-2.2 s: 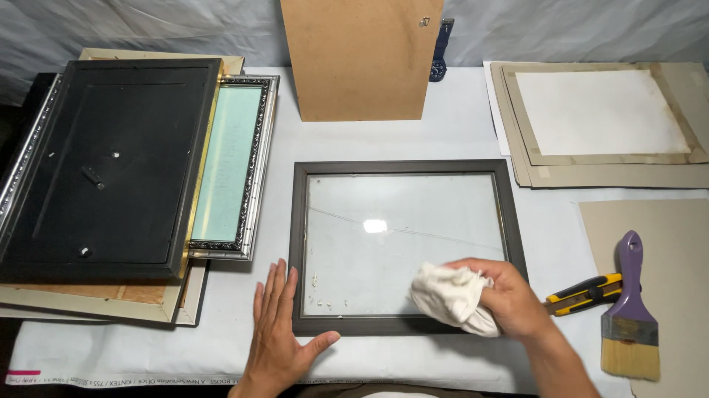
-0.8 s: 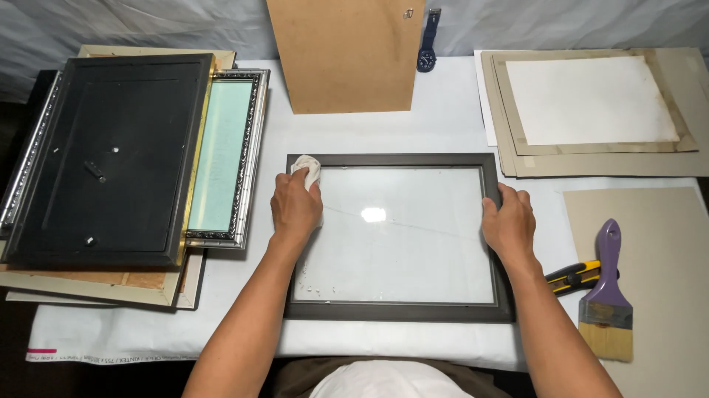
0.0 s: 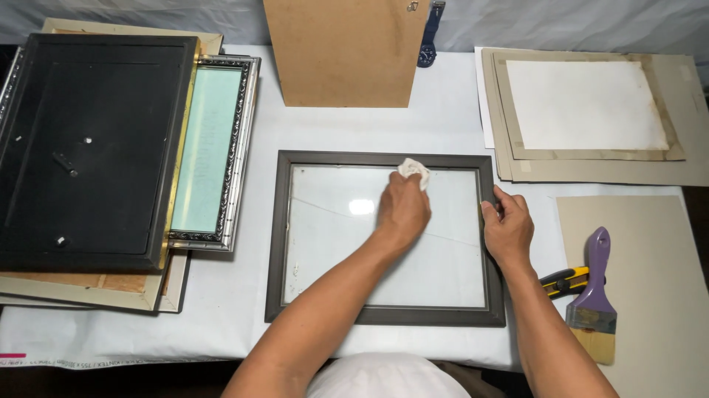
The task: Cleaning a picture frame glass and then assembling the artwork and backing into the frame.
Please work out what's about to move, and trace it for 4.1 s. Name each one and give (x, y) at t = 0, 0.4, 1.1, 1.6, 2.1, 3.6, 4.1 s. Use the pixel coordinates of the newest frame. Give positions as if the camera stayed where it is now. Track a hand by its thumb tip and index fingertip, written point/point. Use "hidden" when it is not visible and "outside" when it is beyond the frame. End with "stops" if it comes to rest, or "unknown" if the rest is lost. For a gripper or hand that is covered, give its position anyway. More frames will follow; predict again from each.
white cleaning cloth: (413, 171) (463, 175) (452, 295) (302, 271) (412, 253) (303, 182) (302, 288)
left hand: (421, 194)/(418, 182) (468, 194)/(465, 183) (433, 293)/(440, 300) (289, 284)/(300, 268) (332, 263)/(327, 242) (272, 247)/(270, 231) (271, 247)/(270, 231)
right hand: (485, 205)/(494, 189) (486, 211)/(495, 190) (481, 212)/(491, 192) (478, 217)/(491, 196) (411, 255)/(420, 227) (320, 198)/(312, 179) (324, 297)/(304, 279)

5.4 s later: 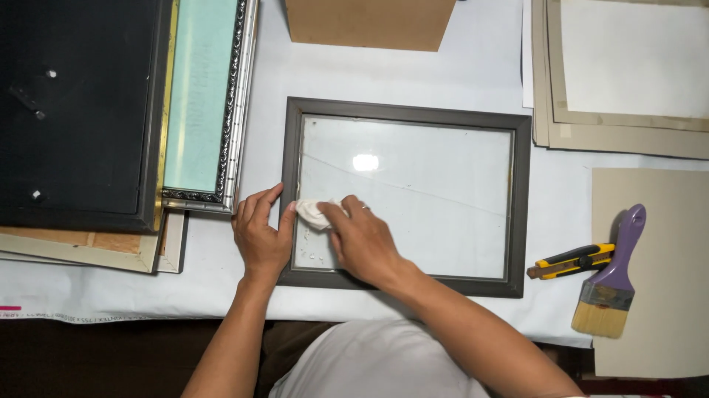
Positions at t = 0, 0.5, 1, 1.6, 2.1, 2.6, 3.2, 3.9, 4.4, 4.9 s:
white cleaning cloth: (314, 214) (472, 136) (476, 234) (349, 116) (335, 260) (319, 187) (370, 123) (519, 167) (502, 280) (461, 229)
left hand: (294, 203)/(282, 187) (294, 200)/(282, 182) (296, 195)/(283, 180) (290, 198)/(283, 182) (285, 203)/(281, 186) (322, 177)/(311, 166) (370, 143)/(366, 123) (501, 178)/(505, 170) (486, 278)/(485, 282) (443, 236)/(452, 233)
right hand: (335, 230)/(320, 205) (491, 152)/(479, 131) (493, 249)/(480, 227) (365, 140)/(356, 109) (341, 267)/(333, 228) (420, 193)/(434, 173) (516, 164)/(537, 145) (522, 175)/(538, 144) (527, 177)/(542, 147) (526, 176)/(544, 148)

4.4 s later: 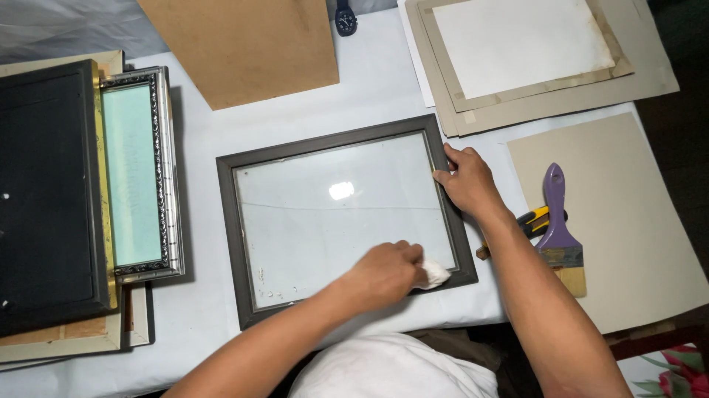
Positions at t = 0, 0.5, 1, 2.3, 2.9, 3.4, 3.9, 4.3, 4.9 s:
white cleaning cloth: (433, 273) (386, 236) (282, 264) (248, 284) (274, 288) (423, 166) (339, 217) (304, 232) (337, 238)
left hand: (416, 274)/(420, 279) (372, 246)/(380, 241) (272, 272)/(267, 252) (235, 275)/(228, 256) (250, 276)/(238, 254) (247, 273)/(232, 251) stops
right hand: (441, 177)/(448, 149) (440, 177)/(450, 149) (311, 266)/(300, 222) (269, 306)/(254, 295) (287, 319)/(272, 295) (416, 199)/(424, 164) (352, 236)/(337, 212) (310, 266)/(293, 254) (339, 276)/(324, 257)

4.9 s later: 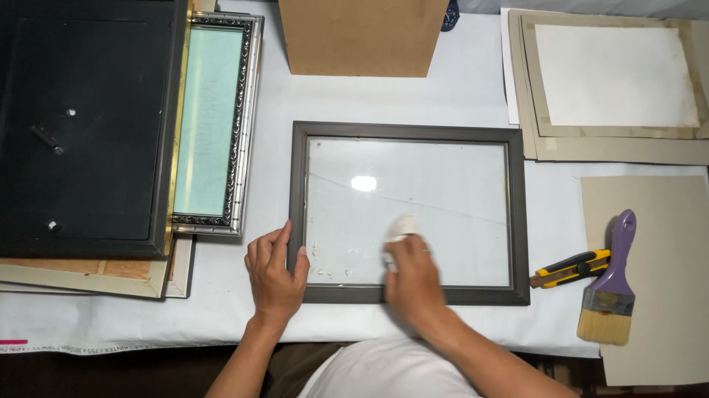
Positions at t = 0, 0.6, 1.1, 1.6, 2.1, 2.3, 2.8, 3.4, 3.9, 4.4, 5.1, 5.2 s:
white cleaning cloth: (400, 233) (420, 235) (308, 184) (327, 155) (505, 173) (500, 263) (339, 274) (317, 297) (352, 235) (356, 145) (336, 161) (358, 162)
left hand: (301, 248)/(291, 221) (300, 253)/(287, 223) (294, 247)/(287, 223) (299, 252)/(284, 224) (299, 251)/(284, 223) (298, 249)/(283, 221) (298, 248)/(285, 220) (298, 252)/(284, 224) (343, 232)/(333, 208) (360, 164)/(356, 142) (336, 165)/(327, 148) (359, 168)/(353, 149)
right hand: (394, 272)/(384, 249) (418, 273)/(408, 251) (322, 206)/(304, 187) (352, 178)/(329, 159) (520, 190)/(507, 172) (518, 291)/(496, 270) (363, 300)/(326, 286) (346, 306)/(311, 303) (375, 258)/(375, 222) (514, 184)/(523, 170) (508, 181)/(519, 167) (508, 181)/(518, 166)

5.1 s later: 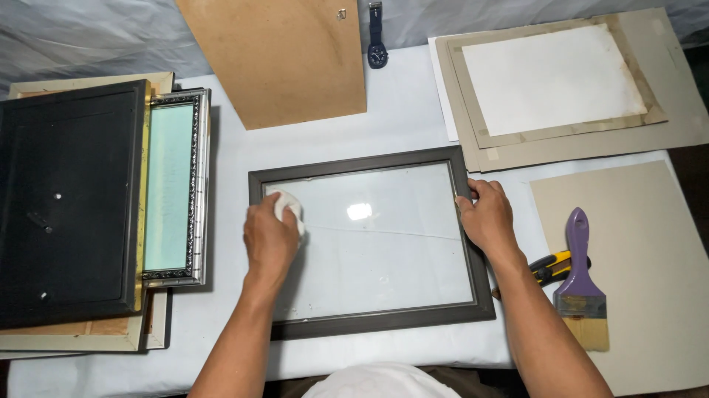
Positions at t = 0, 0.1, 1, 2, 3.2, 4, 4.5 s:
white cleaning cloth: (289, 210) (311, 208) (468, 176) (490, 322) (388, 218) (258, 286) (441, 197)
left hand: (288, 214)/(280, 199) (311, 213)/(305, 196) (451, 203)/(451, 183) (446, 309)/(462, 312) (269, 300)/(253, 278) stops
right hand: (461, 203)/(471, 186) (461, 202)/(470, 186) (460, 204)/(469, 188) (461, 205)/(471, 187) (443, 216)/(453, 183) (367, 274)/(349, 257) (497, 209)/(483, 184)

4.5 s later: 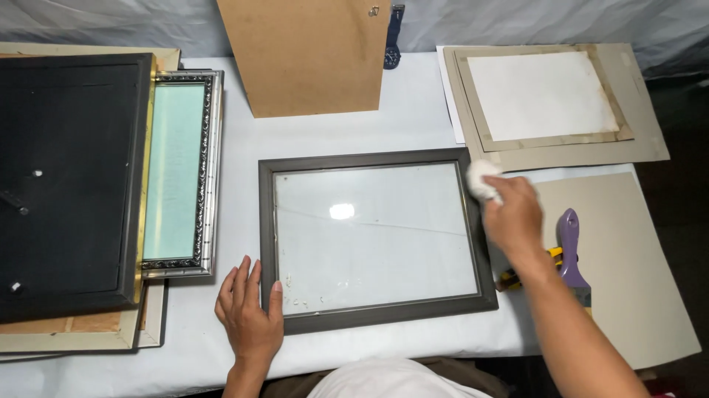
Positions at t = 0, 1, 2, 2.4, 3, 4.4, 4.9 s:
white cleaning cloth: (483, 180) (472, 227) (507, 213) stops
purple-handled paintbrush: (572, 272) (572, 272) (572, 272) (576, 273) (509, 170) (475, 296) (421, 182)
right hand: (500, 203)/(488, 179) (485, 252)/(468, 243) (473, 247)/(484, 231) (554, 284)/(590, 281) (471, 178)/(509, 155) (450, 297)/(457, 299) (403, 182)/(410, 178)

